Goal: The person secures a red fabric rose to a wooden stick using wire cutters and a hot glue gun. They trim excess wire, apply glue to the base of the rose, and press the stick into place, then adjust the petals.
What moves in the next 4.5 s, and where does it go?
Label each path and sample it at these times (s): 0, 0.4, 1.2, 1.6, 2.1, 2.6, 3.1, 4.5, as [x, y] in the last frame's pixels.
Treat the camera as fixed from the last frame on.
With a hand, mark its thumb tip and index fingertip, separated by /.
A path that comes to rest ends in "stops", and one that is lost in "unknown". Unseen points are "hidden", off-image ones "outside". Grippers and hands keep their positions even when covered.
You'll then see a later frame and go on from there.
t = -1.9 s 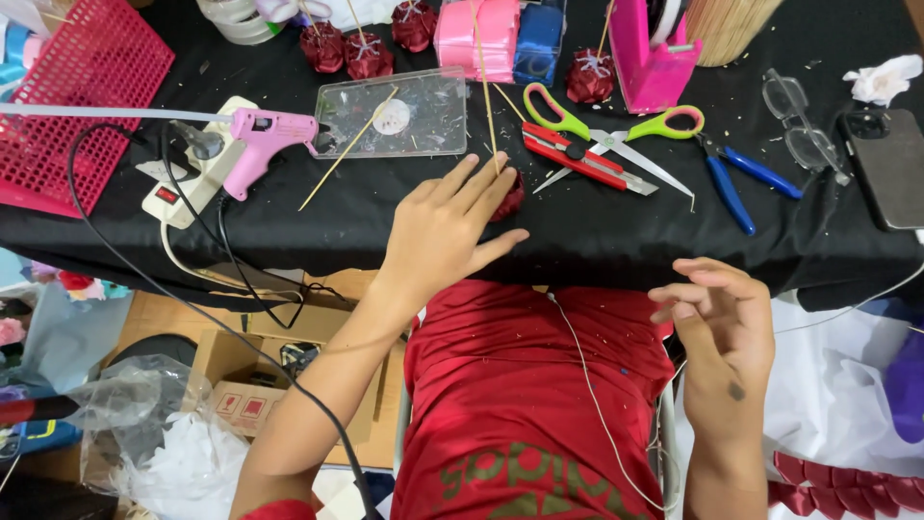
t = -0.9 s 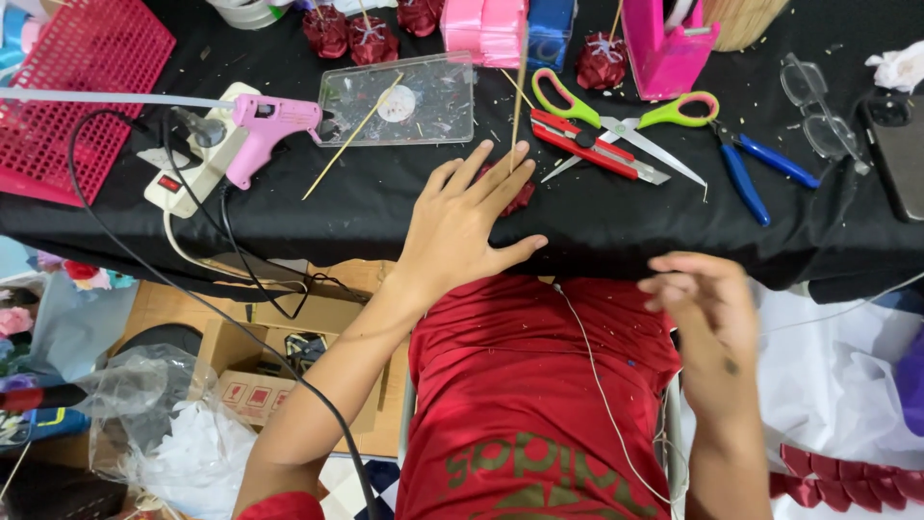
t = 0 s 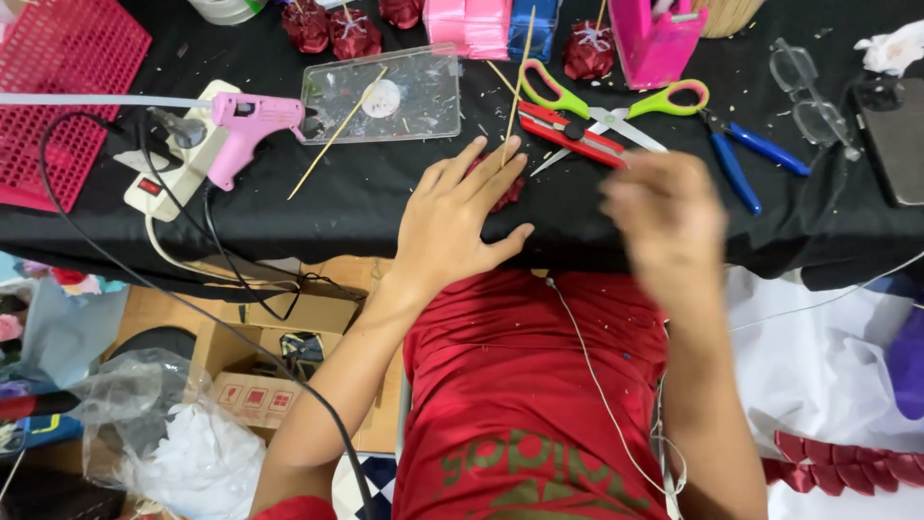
red fabric rose on a wooden stick: [507, 185] [504, 184] [497, 172] [494, 166] [489, 169] [490, 167] [531, 229] [619, 403]
left hand: [529, 228]/[523, 157] [527, 226]/[523, 154] [517, 216]/[521, 162] [535, 227]/[526, 154] [538, 242]/[518, 153] [527, 244]/[519, 161] [560, 275]/[552, 174] [587, 456]/[644, 346]
right hand: [614, 188]/[629, 169] [557, 171]/[544, 153] [470, 210]/[486, 147] [476, 204]/[490, 141] [476, 212]/[482, 151] [489, 204]/[483, 158] [631, 255]/[621, 203] [644, 362]/[667, 305]

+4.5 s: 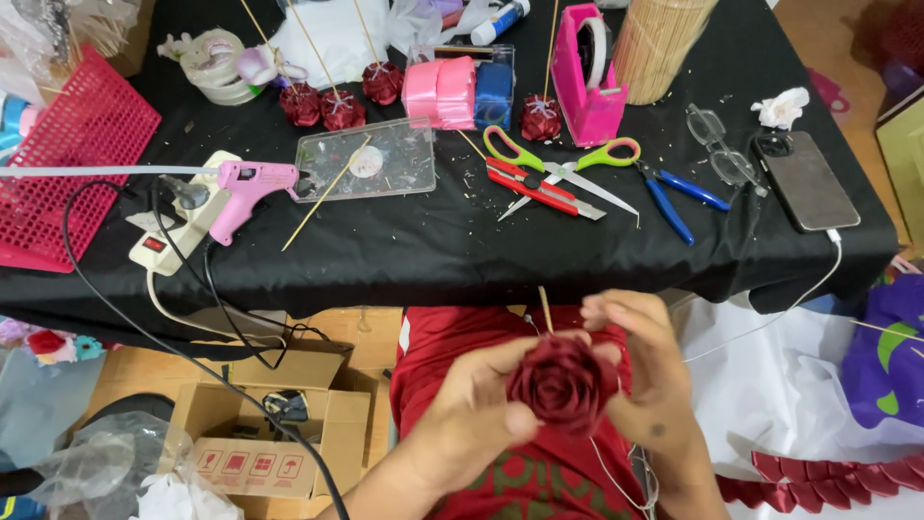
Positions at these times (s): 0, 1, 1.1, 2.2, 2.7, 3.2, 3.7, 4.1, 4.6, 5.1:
red fabric rose on a wooden stick: [563, 384] [588, 421] [587, 420] hidden [479, 264] [480, 262] [462, 255] [474, 280] [476, 287] [458, 282]
left hand: [533, 422]/[585, 341] [577, 421]/[618, 385] [577, 425]/[618, 391] [514, 293]/[496, 261] [485, 314]/[476, 289] [482, 222]/[475, 214] [470, 246]/[481, 225] [465, 257]/[445, 220] [454, 381]/[460, 359] [228, 285]/[200, 261]
right hand: [596, 364]/[606, 310] [561, 367]/[537, 357] [561, 371]/[532, 344] [505, 276]/[480, 259] [505, 281]/[506, 277] [468, 287]/[465, 247] [477, 299]/[461, 261] [479, 322]/[472, 290] [477, 334]/[470, 286] [472, 319]/[462, 273]

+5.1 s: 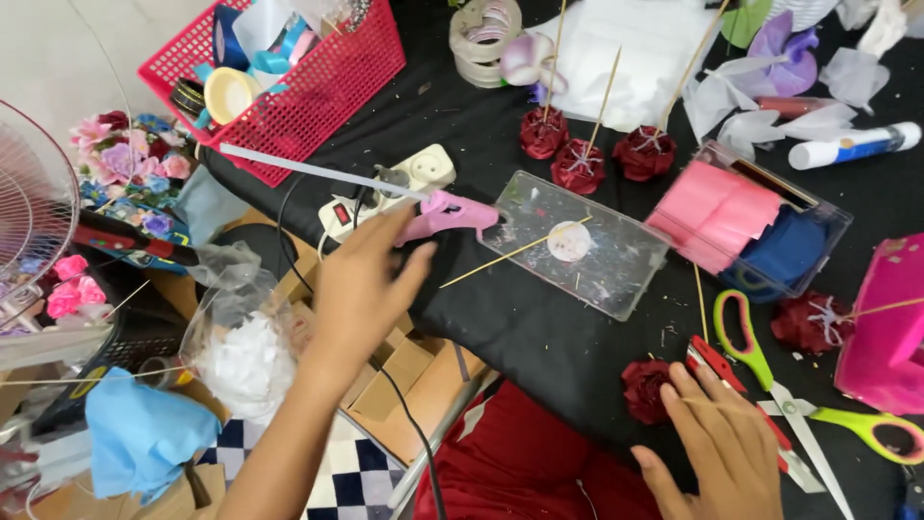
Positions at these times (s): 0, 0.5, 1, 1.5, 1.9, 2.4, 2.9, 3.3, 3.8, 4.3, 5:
red fabric rose on a wooden stick: [651, 391] [680, 380] [690, 373] [695, 378] [694, 377] [695, 375] [696, 372] [703, 373] [704, 368] [704, 370] [692, 375]
pink hot glue gun: [448, 215] [490, 222] [615, 369] [620, 371] [620, 370] [609, 367] [604, 362] [562, 298] [544, 200] [488, 154] [615, 369]
left hand: [427, 248]/[414, 206] [488, 253]/[477, 262] [604, 387]/[618, 344] [610, 391]/[615, 338] [611, 394]/[614, 336] [602, 393]/[597, 338] [597, 389]/[598, 329] [553, 322]/[556, 278] [501, 233]/[503, 156] [489, 203]/[497, 189] [610, 389]/[601, 372]
right hand: [640, 442]/[663, 388] [730, 389]/[697, 379] [702, 394]/[708, 378] [704, 392]/[704, 374] [705, 394]/[704, 375] [706, 391]/[706, 379] [709, 388]/[703, 377] [716, 389]/[725, 372] [747, 384]/[761, 359] [751, 381]/[760, 350] [708, 374]/[726, 353]

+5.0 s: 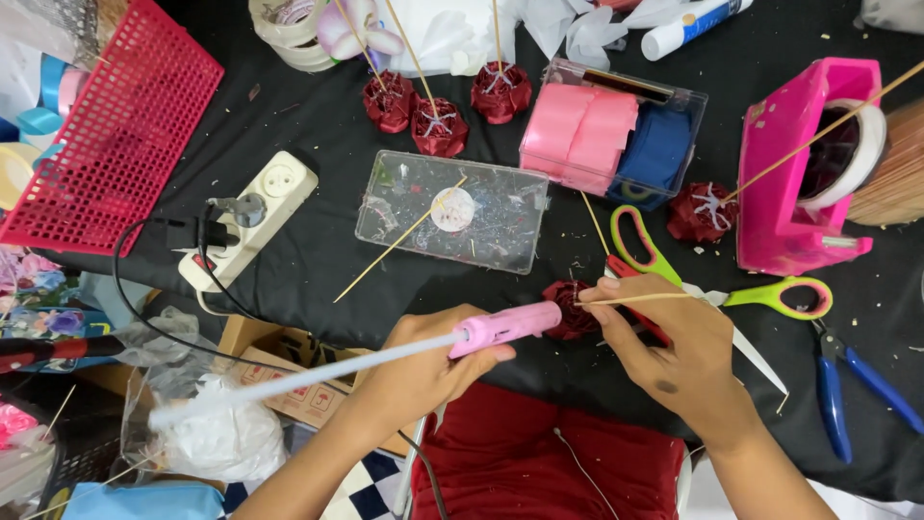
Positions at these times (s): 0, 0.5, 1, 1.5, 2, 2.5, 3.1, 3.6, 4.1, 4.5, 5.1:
pink hot glue gun: [502, 328] [508, 321] [498, 323] [485, 315] [499, 328] [513, 318] [505, 317] [489, 315] [509, 323] [518, 318] [497, 319]
left hand: [504, 349]/[497, 333] [511, 341]/[495, 330] [498, 341]/[480, 332] [484, 340]/[469, 324] [499, 349]/[486, 333] [513, 332]/[495, 318] [504, 334]/[485, 320] [492, 335]/[471, 320] [510, 340]/[495, 323] [515, 333]/[499, 321] [496, 336]/[477, 325]

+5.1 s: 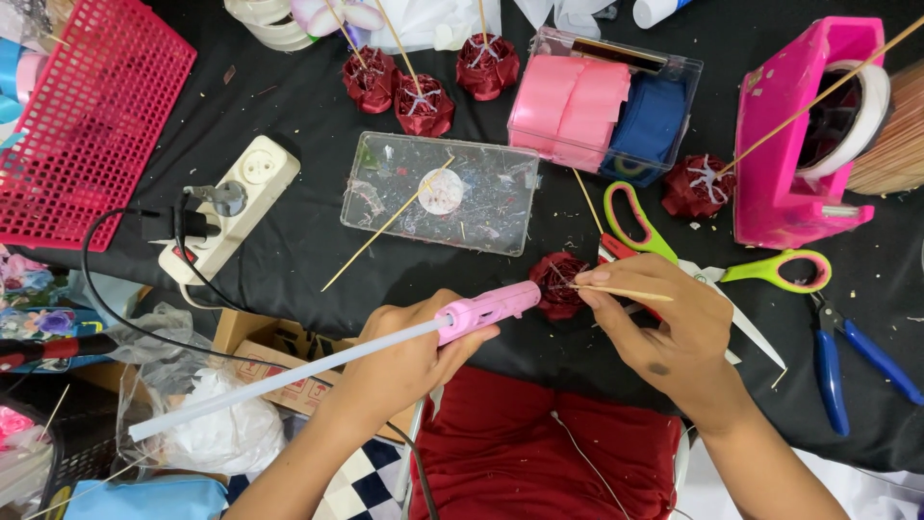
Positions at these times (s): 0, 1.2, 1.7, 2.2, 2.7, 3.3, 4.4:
red fabric rose on a wooden stick: [560, 285] [564, 280] [568, 277] [571, 278] [559, 275] [552, 264] [547, 277]
pink hot glue gun: [485, 309] [508, 307] [497, 309] [460, 287] [267, 172] [275, 178] [321, 211]
left hand: [484, 327]/[465, 316] [508, 321]/[486, 312] [496, 326]/[474, 319] [458, 311]/[465, 278] [297, 190]/[287, 216] [294, 202]/[280, 209] [379, 439]/[389, 449]
right hand: [571, 285]/[584, 276] [577, 288]/[591, 281] [581, 284]/[594, 277] [604, 284]/[613, 280] [603, 277]/[625, 269] [596, 266]/[605, 263] [596, 282]/[611, 274]

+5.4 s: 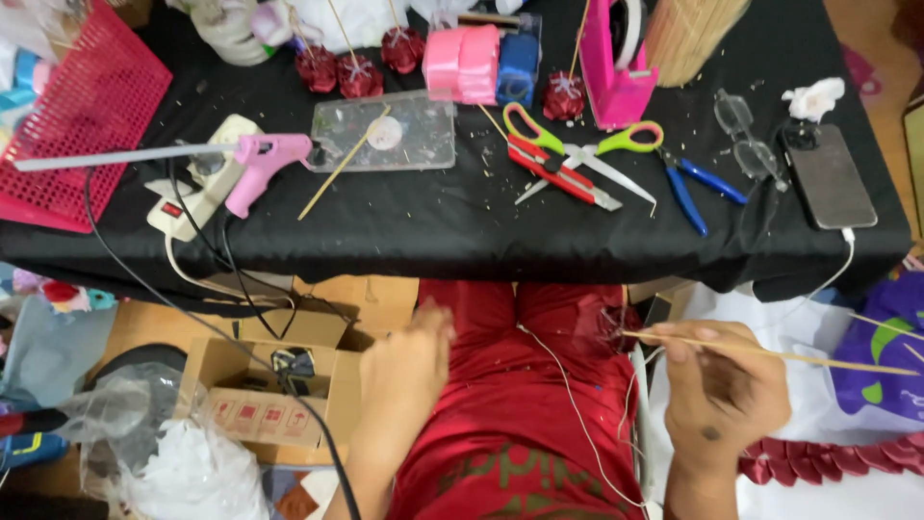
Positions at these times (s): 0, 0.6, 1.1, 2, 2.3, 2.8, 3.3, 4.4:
red fabric rose on a wooden stick: [606, 326] [557, 343] [561, 340] [561, 336] [559, 336] [553, 334] [557, 334] [546, 346]
left hand: [442, 347]/[454, 346] [533, 325]/[565, 309] [544, 338]/[568, 305] [552, 360]/[561, 306] [552, 358]/[556, 303] [555, 356]/[552, 301] [508, 318]/[553, 305] [497, 311]/[554, 324]
right hand: [674, 336]/[696, 336] [609, 354]/[625, 348] [610, 357]/[631, 353] [601, 353]/[615, 354] [598, 353]/[612, 353] [583, 354]/[598, 356] [590, 350]/[602, 350] [581, 378]/[580, 300]

